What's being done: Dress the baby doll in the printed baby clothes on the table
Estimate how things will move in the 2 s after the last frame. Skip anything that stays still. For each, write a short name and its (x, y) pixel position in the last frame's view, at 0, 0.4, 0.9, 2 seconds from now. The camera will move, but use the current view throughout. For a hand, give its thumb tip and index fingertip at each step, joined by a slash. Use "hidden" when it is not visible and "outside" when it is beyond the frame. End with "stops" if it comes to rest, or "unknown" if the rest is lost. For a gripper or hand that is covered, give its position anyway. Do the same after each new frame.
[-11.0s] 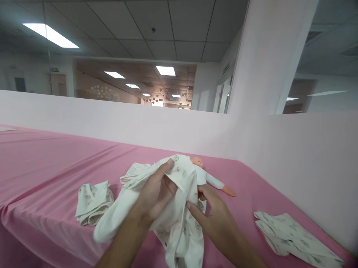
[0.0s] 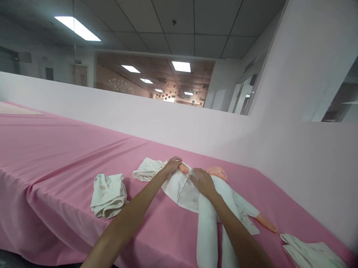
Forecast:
white printed baby shirt: (186, 191) (184, 187) (185, 194) (192, 195)
baby doll with white body: (216, 199) (215, 200) (214, 200) (215, 207)
left hand: (182, 163)/(183, 161) (187, 160)/(187, 153) (199, 189)/(207, 183) (177, 175)/(178, 175)
right hand: (191, 174)/(192, 170) (190, 172)/(194, 170) (201, 175)/(199, 173) (248, 208)/(247, 215)

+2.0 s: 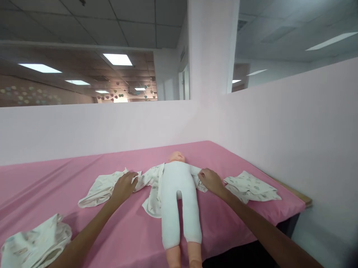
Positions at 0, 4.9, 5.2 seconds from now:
white printed baby shirt: (156, 188) (194, 179) (170, 186)
left hand: (136, 177)/(139, 176) (165, 173)/(162, 170) (175, 172)/(174, 168)
right hand: (201, 173)/(201, 179) (191, 203)/(184, 191) (194, 171)/(195, 170)

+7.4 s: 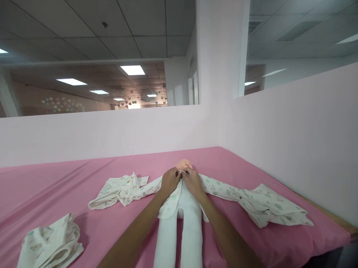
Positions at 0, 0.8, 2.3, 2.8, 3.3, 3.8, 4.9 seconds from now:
white printed baby shirt: (175, 197) (175, 197) (174, 197) (175, 197) (175, 197) (181, 182) (181, 179)
left hand: (180, 172)/(179, 176) (180, 173)/(178, 175) (177, 174)/(182, 172) (179, 174)/(180, 176) (179, 177)/(178, 181) (178, 181)/(180, 184) (180, 176)/(178, 178)
right hand: (183, 172)/(180, 173) (185, 171)/(180, 172) (182, 173)/(178, 175) (186, 174)/(182, 175) (185, 173)/(183, 176) (190, 182)/(184, 180) (186, 173)/(183, 173)

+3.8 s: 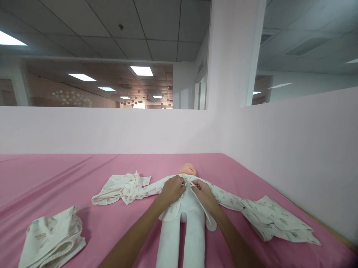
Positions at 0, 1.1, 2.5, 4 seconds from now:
left hand: (181, 184)/(184, 187) (184, 179)/(182, 182) (183, 184)/(182, 188) (177, 193)/(177, 197)
right hand: (194, 186)/(188, 184) (191, 177)/(188, 177) (187, 184)/(183, 182) (194, 196)/(192, 198)

